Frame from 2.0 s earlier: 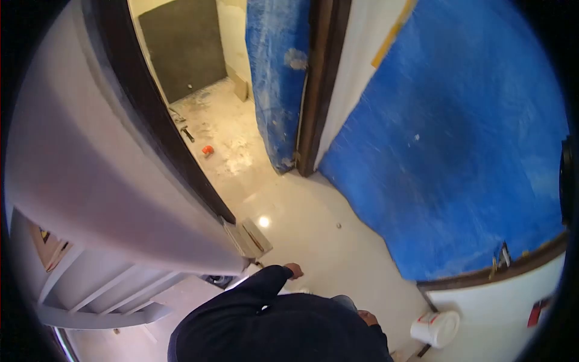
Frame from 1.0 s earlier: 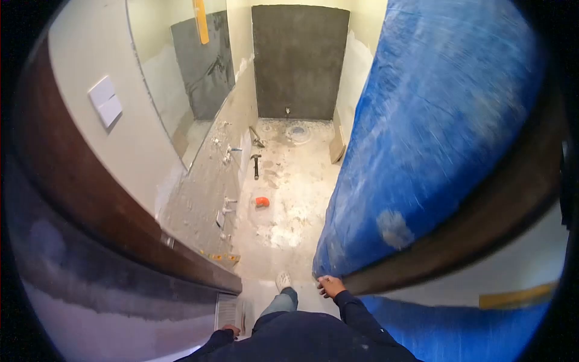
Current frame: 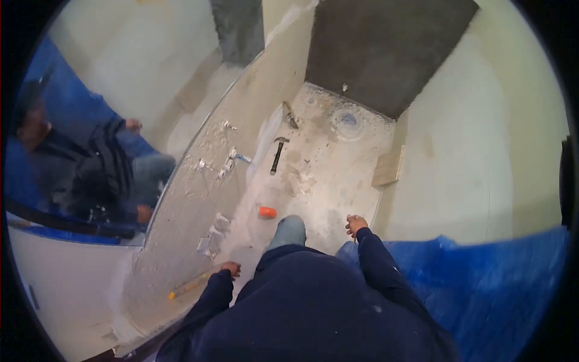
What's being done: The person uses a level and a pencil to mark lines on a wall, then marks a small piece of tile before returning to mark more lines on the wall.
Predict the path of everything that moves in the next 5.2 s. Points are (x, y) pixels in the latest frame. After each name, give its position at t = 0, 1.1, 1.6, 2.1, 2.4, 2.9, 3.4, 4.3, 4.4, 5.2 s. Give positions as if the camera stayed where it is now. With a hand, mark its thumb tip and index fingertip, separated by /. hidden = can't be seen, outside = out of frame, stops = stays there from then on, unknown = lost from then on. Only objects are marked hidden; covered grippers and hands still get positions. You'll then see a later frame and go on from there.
gray and yellow spirit level: (194, 283) (194, 283) (195, 288) (208, 273) (257, 206) (357, 76) (371, 37) (361, 17) stops
yellow pencil: hidden (306, 138) hidden hidden hidden hidden (411, 45) (399, 28) (400, 29) (406, 25)
left hand: (241, 271)/(241, 270) (272, 265)/(273, 268) (176, 292)/(175, 293) (204, 277)/(196, 275) (254, 169)/(246, 169) (311, 30)/(312, 34) (323, 1)/(327, 6) outside outside outside
right hand: (347, 216)/(346, 221) (292, 133)/(292, 136) (330, 173)/(335, 174) (348, 192)/(350, 188) (376, 172)/(377, 176) (417, 96)/(415, 103) (424, 36)/(417, 38) (403, 20)/(402, 22) (400, 21)/(400, 23) (401, 21)/(404, 22)

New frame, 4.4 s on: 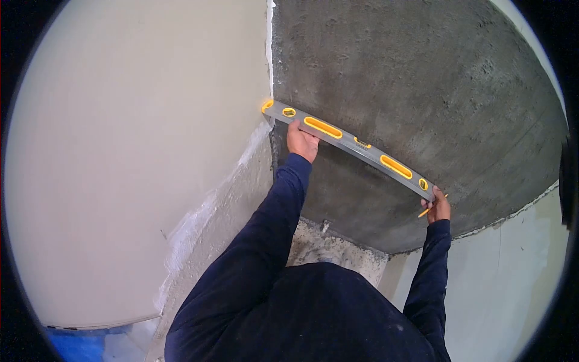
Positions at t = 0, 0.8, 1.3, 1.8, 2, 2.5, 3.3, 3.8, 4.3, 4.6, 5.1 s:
yellow pencil: (428, 210) (444, 198) (453, 190) (453, 189) (453, 189) (453, 189) (451, 191) (449, 193) (448, 194) (443, 198) (443, 196)
left hand: (296, 119)/(307, 117) (319, 117)/(322, 118) stops
right hand: (436, 187)/(433, 188) (438, 182)/(442, 179) stops

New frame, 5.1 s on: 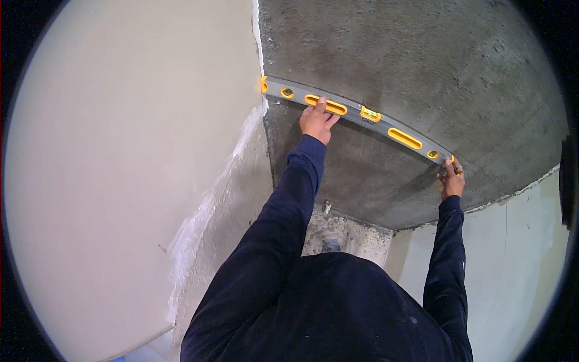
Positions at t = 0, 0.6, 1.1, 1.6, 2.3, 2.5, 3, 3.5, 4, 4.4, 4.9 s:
yellow pencil: (452, 176) (455, 175) (455, 176) (454, 176) (410, 140) (400, 131) (465, 175) (471, 180) (287, 85) (294, 87) (275, 85)
right hand: (448, 161)/(451, 157) (449, 161)/(451, 158) (449, 161)/(451, 158) (450, 162)/(451, 159) (411, 140)/(409, 137) (400, 133)/(399, 130) (460, 171)/(460, 171) (468, 177)/(467, 177) (288, 88)/(290, 84) (295, 92)/(300, 90) (277, 90)/(282, 89)

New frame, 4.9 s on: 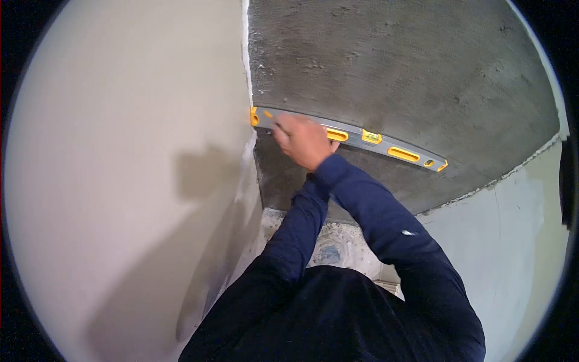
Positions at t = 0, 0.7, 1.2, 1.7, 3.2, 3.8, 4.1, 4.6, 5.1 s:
gray and yellow spirit level: (371, 141) (370, 141) (364, 140) (362, 144) (453, 176) (456, 173) stops
yellow pencil: (276, 122) (419, 161) (447, 168) (435, 206) (476, 224) (475, 211) (476, 208) stops
left hand: (327, 135)/(319, 130) (323, 129)/(322, 127) (320, 128)/(321, 127) (320, 134)/(325, 133) (425, 167)/(425, 165) (430, 164)/(429, 161) (432, 163)/(431, 161) (437, 167)/(435, 164) (438, 166)/(433, 166)
right hand: (280, 129)/(285, 126) (418, 164)/(418, 160) (450, 175)/(450, 172) (458, 196)/(442, 196) (489, 196)/(480, 200) (491, 189)/(481, 189) (493, 186)/(483, 186) stops

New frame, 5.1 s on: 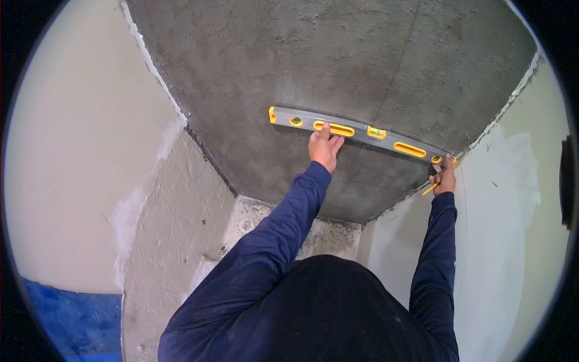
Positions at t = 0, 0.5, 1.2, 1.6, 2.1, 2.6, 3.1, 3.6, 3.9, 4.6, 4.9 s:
left hand: (324, 124)/(329, 126) (324, 121)/(328, 125) (325, 121)/(329, 124) (326, 121)/(332, 123) (330, 120)/(340, 124) (331, 121)/(348, 130) (332, 121)/(353, 129) (333, 121)/(353, 132) (333, 122)/(353, 134) (335, 123)/(353, 133) (333, 120)/(352, 126)
right hand: (449, 155)/(440, 159) (448, 155)/(440, 159) (447, 158)/(439, 162) (445, 164)/(437, 166) (367, 269)/(376, 264) (319, 316)/(322, 317) (303, 314)/(301, 316) (301, 310)/(299, 313) (306, 308)/(304, 311) (303, 311)/(301, 313) (301, 307)/(303, 309)

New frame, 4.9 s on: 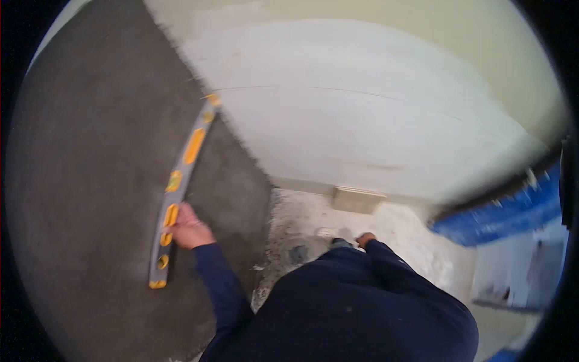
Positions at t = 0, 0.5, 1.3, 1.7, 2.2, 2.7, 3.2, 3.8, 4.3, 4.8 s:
left hand: (163, 227)/(170, 207) (163, 229)/(169, 212) (163, 233)/(168, 218) (164, 234)/(169, 220) (166, 236)/(173, 224) (164, 234)/(172, 224) (162, 232)/(168, 221) stops
right hand: (356, 244)/(358, 242) (346, 228)/(341, 221) (206, 104)/(211, 114) stops

